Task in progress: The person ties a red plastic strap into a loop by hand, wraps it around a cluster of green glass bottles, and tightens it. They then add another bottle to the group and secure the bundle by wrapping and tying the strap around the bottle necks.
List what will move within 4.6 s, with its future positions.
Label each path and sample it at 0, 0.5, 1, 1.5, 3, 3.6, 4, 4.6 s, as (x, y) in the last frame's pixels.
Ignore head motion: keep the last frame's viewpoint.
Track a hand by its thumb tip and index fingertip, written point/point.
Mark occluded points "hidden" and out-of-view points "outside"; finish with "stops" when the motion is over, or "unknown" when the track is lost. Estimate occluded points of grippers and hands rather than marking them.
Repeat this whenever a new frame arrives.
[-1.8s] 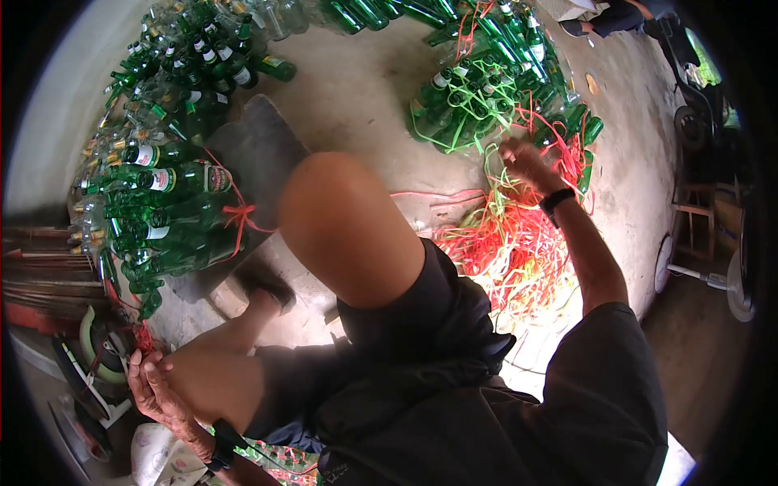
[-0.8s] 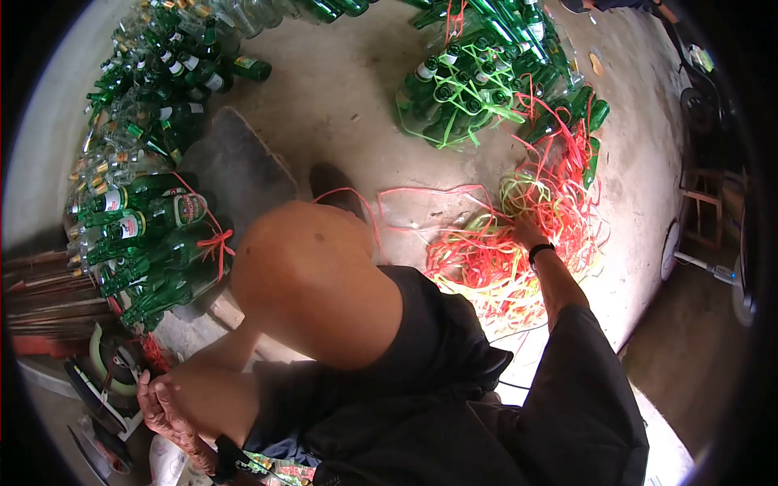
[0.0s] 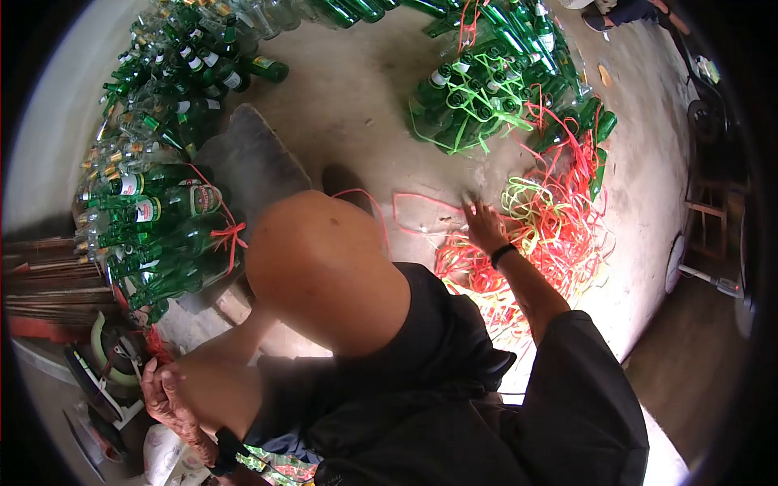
bundle of green bottles tied with green strap: (468, 102) (468, 102) (468, 102) (464, 104) (497, 150) (505, 155) (504, 160) (505, 161)
right hand: (473, 222)/(465, 201) (483, 232)/(475, 227) (505, 119)/(484, 89) (505, 122)/(495, 106) (542, 179)/(536, 168) (544, 185)/(536, 168) (545, 184)/(536, 175) (542, 177)/(538, 153)

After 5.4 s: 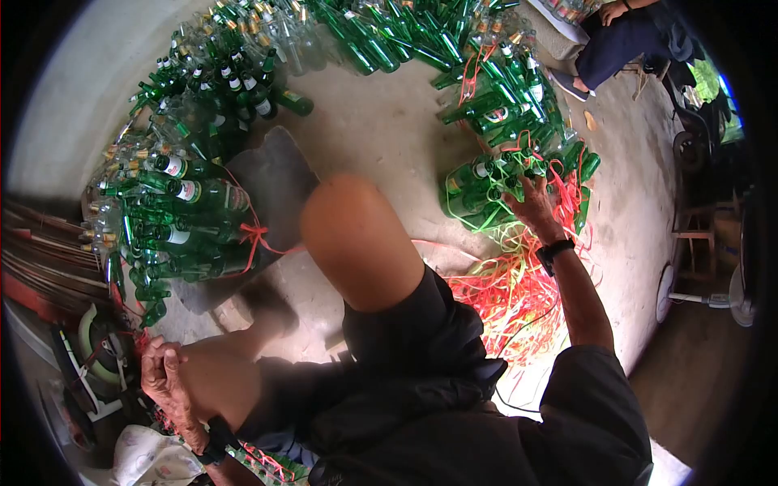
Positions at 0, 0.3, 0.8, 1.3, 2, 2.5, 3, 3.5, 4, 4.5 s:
red plastic strap: (422, 242) (422, 242) (422, 242) (276, 240) (285, 235) (271, 210) (264, 189) (252, 189) (242, 185) (244, 163)
left hand: (168, 352)/(160, 339) (165, 354)/(159, 342) (167, 299)/(169, 283) (216, 276)/(215, 264) (243, 274)/(239, 258) (234, 263)/(202, 245) (211, 230)/(178, 227) (215, 222)/(194, 217) stops
right hand: (504, 197)/(521, 173) (520, 191)/(528, 169) (329, 189)/(308, 172) (271, 255)/(270, 243) (270, 263)/(278, 262) (219, 241)/(228, 237) (200, 223)/(207, 220) (175, 224)/(182, 217) (170, 218)/(176, 205) (190, 199)/(199, 189)

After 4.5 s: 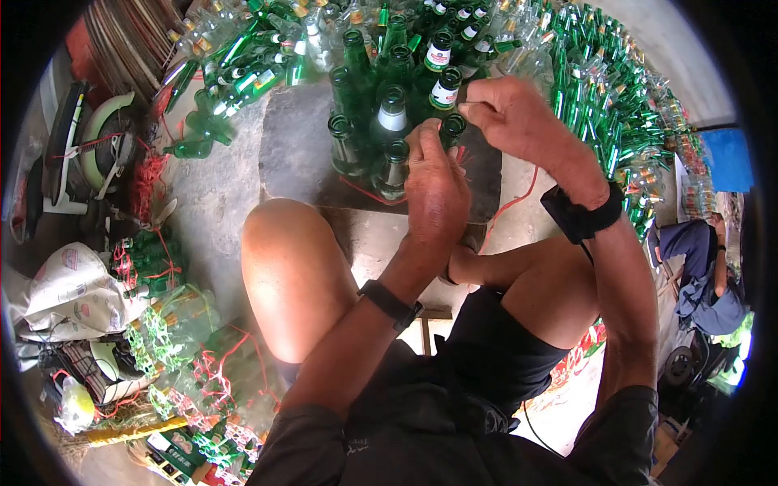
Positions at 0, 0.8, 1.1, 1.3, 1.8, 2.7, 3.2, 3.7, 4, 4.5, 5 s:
red plastic strap: (462, 112) (456, 150) (458, 152) (457, 151) (473, 195) (542, 162) (446, 66) (322, 51) (313, 68) (339, 62) (340, 59)
left hand: (449, 157)/(437, 121) (456, 159)/(425, 118) (458, 184)/(424, 132) (451, 203)/(461, 155) (474, 200)/(481, 191) (429, 177)/(449, 179) (400, 182)/(427, 184) (352, 171)/(388, 178) (342, 165)/(377, 172) (345, 153)/(376, 166) (347, 149)/(371, 160)
right hand: (469, 111)/(487, 116) (477, 181)/(472, 167) (478, 193)/(473, 179) (483, 202)/(479, 190) (503, 214)/(509, 208) (645, 184)/(645, 200) (557, 17)/(568, 47) (352, 2)/(372, 1) (331, 26)/(353, 21) (370, 28)/(393, 23) (386, 19)/(397, 28)

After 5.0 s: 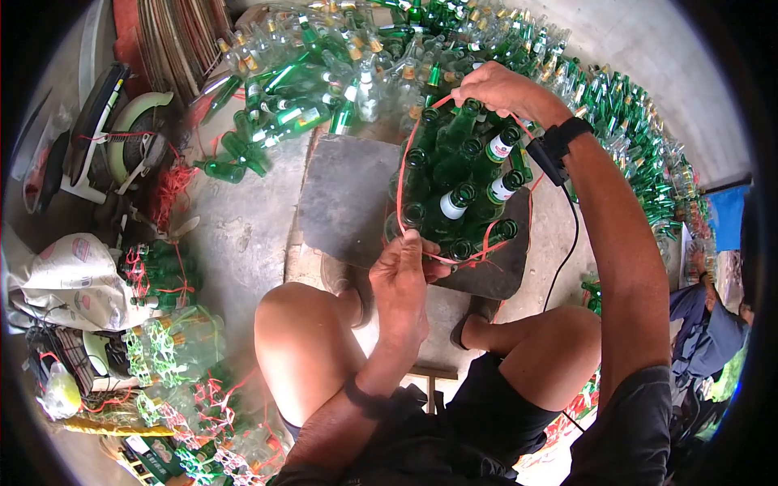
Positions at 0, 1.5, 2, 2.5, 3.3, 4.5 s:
red plastic strap: (412, 134) (419, 237) (419, 236) (421, 237) stops
left hand: (411, 234)/(432, 247) (501, 249)/(480, 218) (493, 243)/(476, 218) (494, 244)/(482, 221) (495, 244)/(486, 220) (497, 246)/(488, 221)
right hand: (457, 98)/(463, 107) (523, 180)/(528, 178) (518, 189)/(522, 189) (521, 212)/(525, 207) (512, 256)/(517, 251) (506, 275)/(507, 267)

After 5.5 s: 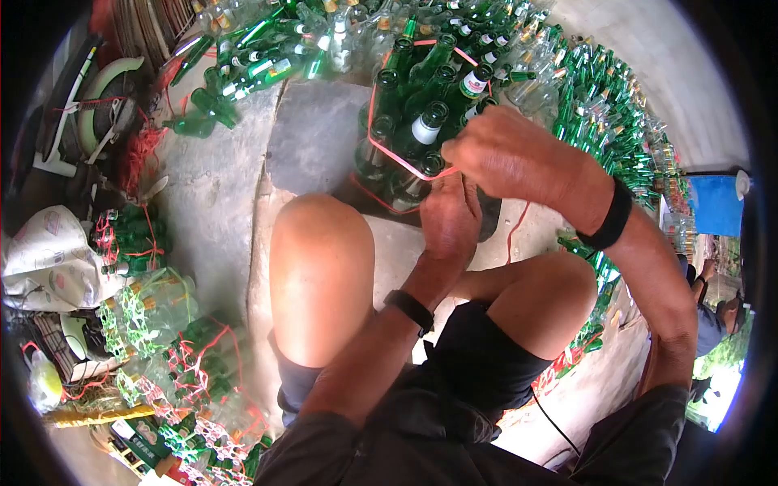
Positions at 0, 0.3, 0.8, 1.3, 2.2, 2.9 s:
left hand: (469, 180)/(460, 173) (472, 174)/(462, 165) (469, 175)/(465, 164) (468, 174)/(463, 158) (473, 174)/(462, 150) (486, 212)/(481, 204)
right hand: (467, 162)/(474, 161) (464, 139)/(476, 138) (470, 128)/(469, 128) (488, 133)/(495, 133) (500, 183)/(501, 179) (515, 230)/(508, 222)

